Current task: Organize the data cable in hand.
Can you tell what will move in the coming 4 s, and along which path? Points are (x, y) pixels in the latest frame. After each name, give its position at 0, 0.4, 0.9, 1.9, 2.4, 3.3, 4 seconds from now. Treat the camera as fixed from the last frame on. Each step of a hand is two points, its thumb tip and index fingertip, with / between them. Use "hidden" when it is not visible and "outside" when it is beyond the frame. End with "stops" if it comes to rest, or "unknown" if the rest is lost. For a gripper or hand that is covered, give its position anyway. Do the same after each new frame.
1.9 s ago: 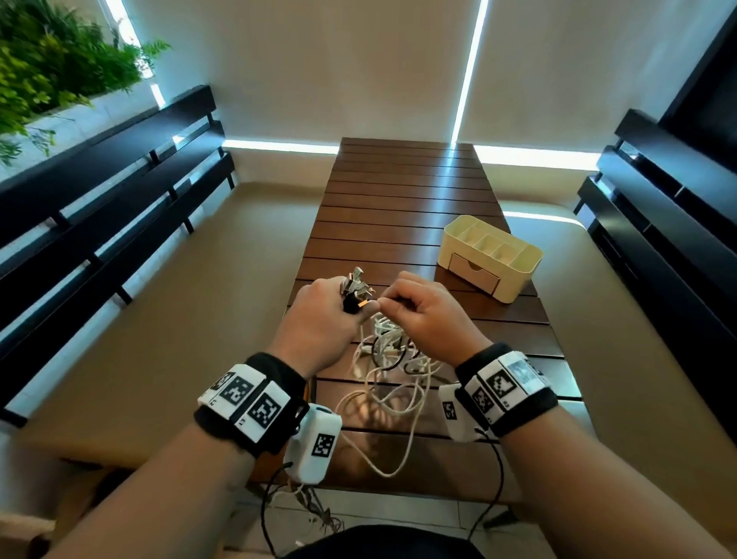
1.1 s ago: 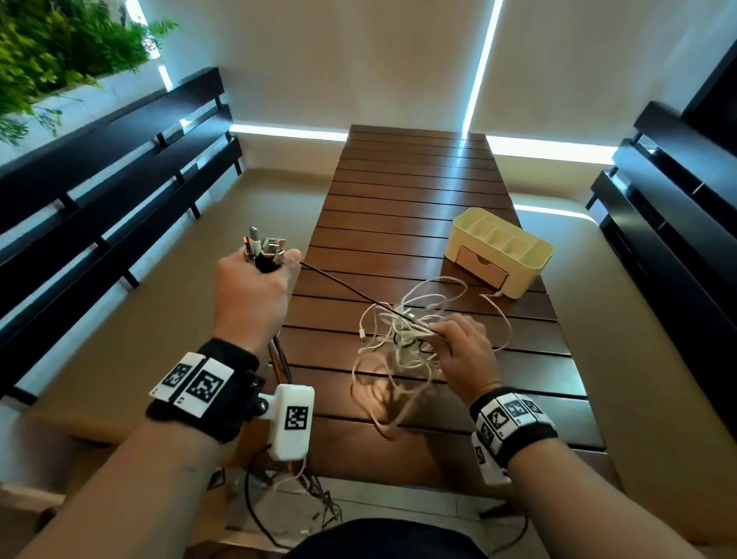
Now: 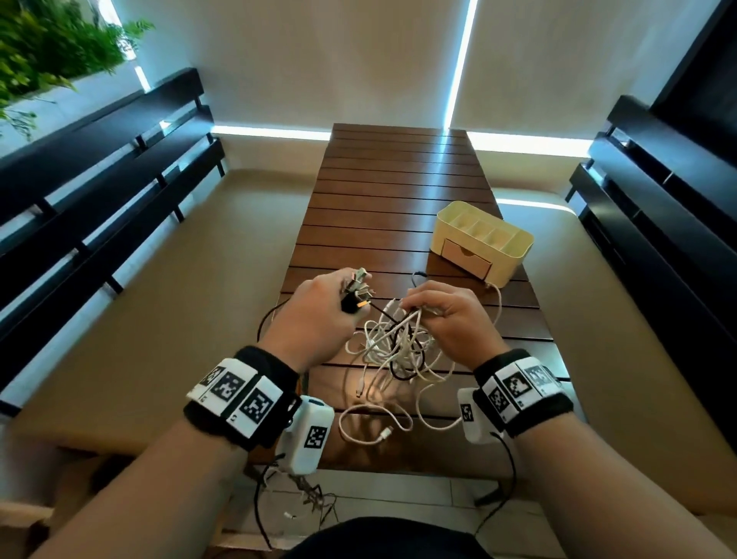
bundle of data cables: (352, 297) (363, 302) (357, 286) (313, 268) (315, 272) (333, 280) (333, 274)
tangle of white cables: (394, 342) (397, 348) (371, 348) (428, 339) (406, 348) (403, 329) (387, 346)
black data cable: (386, 315) (392, 327) (382, 314) (401, 308) (387, 308) (380, 277) (380, 296)
left hand: (367, 303)/(370, 282) (377, 312)/(359, 316) (371, 292)/(352, 307) (338, 270)/(315, 290) (341, 272)/(322, 292) (349, 281)/(346, 280) (350, 273)/(340, 291)
right hand: (410, 313)/(400, 306) (415, 313)/(403, 307) (366, 310)/(390, 322) (469, 332)/(470, 317) (423, 307)/(412, 301) (395, 283)/(394, 292) (401, 318)/(404, 327)

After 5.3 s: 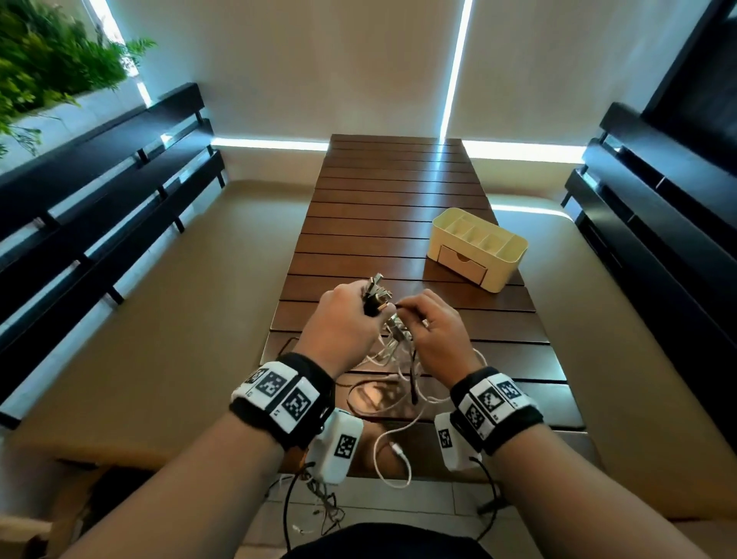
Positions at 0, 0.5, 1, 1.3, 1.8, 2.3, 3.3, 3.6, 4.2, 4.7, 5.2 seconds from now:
bundle of data cables: (373, 300) (359, 282) (353, 290) (333, 280) (325, 268) (303, 262) (309, 318) (272, 332) (283, 338) (278, 343) (292, 352)
tangle of white cables: (395, 348) (391, 326) (372, 347) (377, 338) (390, 328) (391, 325) (393, 364) stops
black data cable: (405, 334) (406, 315) (384, 309) (374, 312) (375, 305) (360, 299) (355, 373) (357, 440) (338, 408) (307, 466) (367, 423)
left hand: (395, 305)/(381, 316) (383, 281)/(367, 301) (376, 290)/(358, 306) (358, 275)/(341, 298) (350, 261)/(341, 283) (327, 255)/(326, 270) (342, 322)/(323, 341) (304, 330)/(297, 346) (317, 337)/(313, 349) (315, 344)/(308, 355) (310, 369)/(317, 352)
right hand: (400, 311)/(395, 309) (400, 312)/(399, 311) (381, 331)/(380, 320) (387, 361)/(390, 342) (400, 368)/(395, 346) (399, 363)/(394, 350) (352, 348)/(352, 354) (360, 451)/(368, 456) (341, 421)/(345, 394) (318, 499)/(302, 483) (389, 447)/(410, 435)

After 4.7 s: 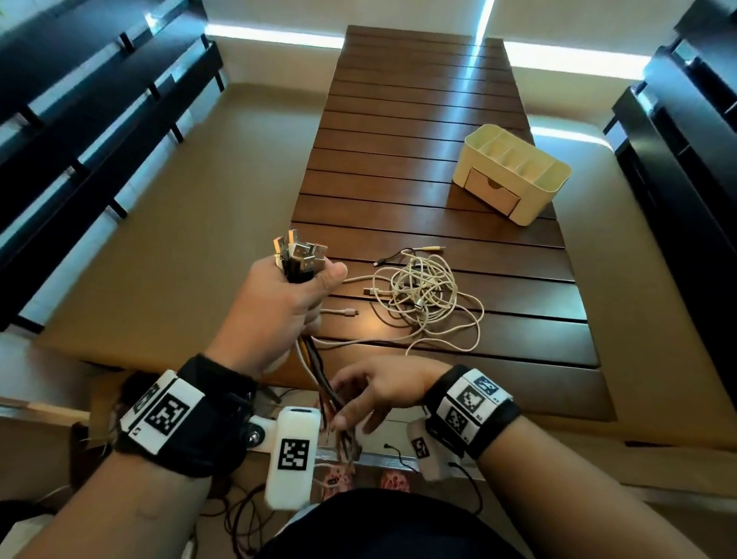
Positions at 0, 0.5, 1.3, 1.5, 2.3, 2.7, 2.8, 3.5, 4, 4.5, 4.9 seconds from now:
bundle of data cables: (299, 265) (313, 276) (315, 286) (288, 286) (293, 258) (288, 242) (283, 241) (275, 253) (291, 252) (296, 253) (315, 249)
tangle of white cables: (419, 292) (419, 292) (419, 292) (419, 292) (437, 275) (430, 287) (435, 294) (435, 294) (434, 292) (424, 274) (419, 280)
black data cable: (328, 390) (386, 350) (337, 404) (325, 408) hidden hidden hidden hidden hidden hidden hidden
short black data cable: (391, 257) (391, 257) (391, 257) (391, 257) (391, 257) (391, 257) (391, 257) (391, 257) (429, 222) (416, 203) (456, 218)
left hand: (340, 269)/(332, 280) (332, 294)/(339, 278) (339, 299)/(347, 287) (317, 298)/(324, 286) (317, 267)/(325, 258) (311, 249)/(319, 241) (306, 247)/(314, 240) (298, 258)/(304, 252) (309, 262)/(318, 252) (321, 260)/(325, 253) (338, 254)/(343, 244)
right hand: (337, 418)/(321, 403) (405, 373)/(425, 363) (357, 343)/(352, 318) (355, 386)/(352, 385) (409, 298)/(418, 310) (439, 275)/(434, 279) (438, 261)/(435, 263) (438, 275)/(434, 276) (430, 278)/(436, 275) (432, 220)/(430, 215) (440, 211)/(444, 201)

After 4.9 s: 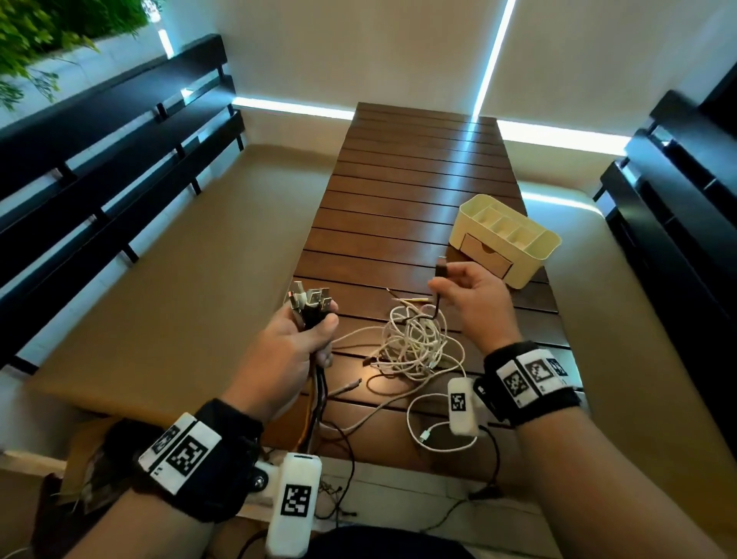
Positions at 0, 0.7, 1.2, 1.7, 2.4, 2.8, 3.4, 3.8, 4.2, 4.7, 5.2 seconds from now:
bundle of data cables: (311, 313) (344, 314) (354, 314) (327, 295) (263, 280) (276, 316) (259, 370) (262, 361) (264, 352) (284, 332) (314, 312)
tangle of white cables: (411, 343) (395, 365) (395, 354) (395, 354) (395, 354) (395, 354) (395, 354) (395, 354) (401, 347) (412, 326) (407, 362)
short black data cable: (436, 302) (395, 407) (384, 421) (339, 427) (356, 382) (299, 465) (285, 472) (273, 488) (267, 476) (303, 498) (314, 490)
white data cable: hidden hidden hidden hidden (393, 334) (393, 334) (393, 334) (393, 334) (392, 330) (436, 290) (417, 319)
left hand: (332, 319)/(337, 310) (365, 317)/(366, 310) (373, 318)/(382, 308) (351, 291)/(353, 300) (297, 273)/(286, 293) (310, 319)/(290, 331) (286, 369)/(289, 361) (294, 357)/(280, 372) (293, 356)/(299, 357) (314, 333)/(316, 335) (338, 313)/(343, 312)
right hand: (432, 279)/(435, 270) (383, 337)/(381, 323) (384, 330)/(379, 319) (351, 360)/(346, 345) (412, 334)/(412, 337) (392, 441)/(362, 418) (359, 399)/(347, 400) (370, 391)/(354, 378) (376, 389)/(369, 383) (451, 237)/(452, 242) (420, 300)/(427, 288)

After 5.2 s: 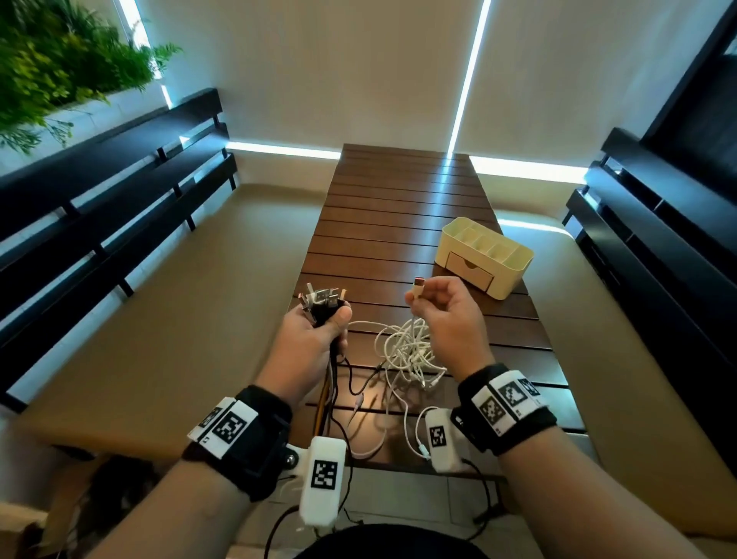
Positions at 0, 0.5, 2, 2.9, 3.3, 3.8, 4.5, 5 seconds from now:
bundle of data cables: (324, 310) (352, 297) (338, 245) (362, 295) (288, 274) (341, 293) (259, 269) (311, 279)
tangle of white cables: (408, 349) (396, 357) (416, 382) stops
short black data cable: (357, 386) hidden hidden hidden (359, 347) (341, 364) (336, 358) (346, 376)
white data cable: (415, 309) (392, 294) (397, 297) (411, 278) (368, 281) (367, 315) (354, 282) (362, 284)
left hand: (345, 310)/(349, 309) (374, 296)/(375, 294) (362, 238)/(366, 242) (394, 313)/(390, 313) (333, 286)/(328, 289) (369, 305)/(357, 296) (306, 276)/(291, 283) (347, 291)/(332, 298)
right hand: (415, 300)/(420, 287) (391, 300)/(392, 293) (393, 322)/(393, 327) (392, 285)/(389, 277) (399, 308)/(394, 318) (369, 314)/(368, 315) (407, 305)/(411, 324) (360, 301)/(354, 295)

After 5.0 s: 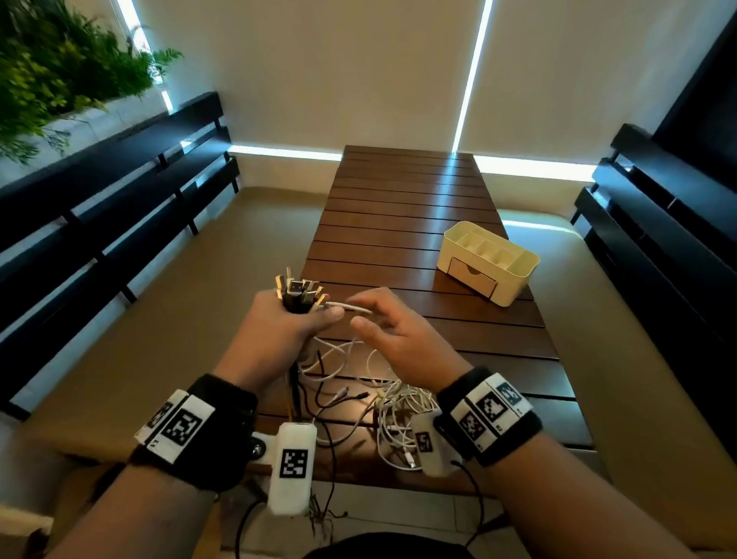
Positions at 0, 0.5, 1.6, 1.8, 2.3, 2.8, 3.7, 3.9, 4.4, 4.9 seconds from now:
bundle of data cables: (299, 299) (234, 305) (265, 288) (264, 308) (288, 297) (371, 321) (291, 316) (326, 307) (357, 306) (251, 259)
tangle of white cables: (403, 413) (403, 413) (401, 381) (401, 352) (448, 342) (402, 374) (436, 364) (431, 368) (404, 372) (429, 369)
white data cable: (349, 308) (324, 311) (350, 271) (343, 277) (375, 305) (388, 335) (357, 304) (371, 317) (384, 311) (310, 286)
left hand: (338, 309)/(321, 318) (273, 308)/(261, 309) (305, 297)/(291, 310) (295, 325)/(290, 330) (323, 307)/(312, 309) (401, 341)/(382, 345) (321, 335)/(314, 329) (359, 317)/(352, 304) (388, 318)/(364, 328) (290, 263)/(280, 275)
right hand: (352, 319)/(346, 312) (385, 317)/(385, 329) (395, 313)/(401, 330) (410, 277)/(398, 298) (440, 257)/(440, 275) (391, 317)/(395, 326) (424, 305)/(423, 318) (408, 318)/(407, 328) (389, 313)/(388, 323) (435, 344)/(437, 347)

